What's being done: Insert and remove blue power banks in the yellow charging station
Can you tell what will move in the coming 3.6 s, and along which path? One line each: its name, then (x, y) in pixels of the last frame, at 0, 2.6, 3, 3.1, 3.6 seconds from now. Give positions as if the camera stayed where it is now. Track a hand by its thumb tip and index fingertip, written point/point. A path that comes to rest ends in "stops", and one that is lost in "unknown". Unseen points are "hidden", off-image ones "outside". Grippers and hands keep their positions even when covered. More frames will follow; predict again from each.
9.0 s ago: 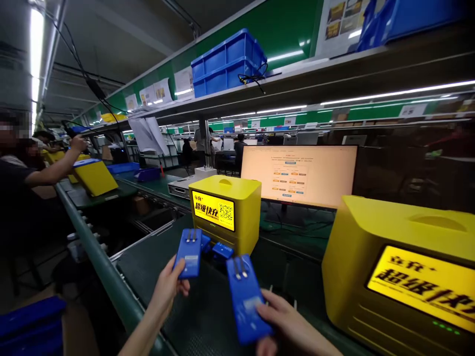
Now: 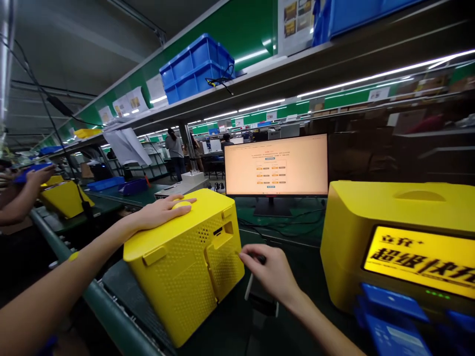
blue power bank: outside outside outside outside (464, 334)
right hand: (244, 253)/(241, 260) (301, 311)/(285, 288) outside outside (474, 355)/outside

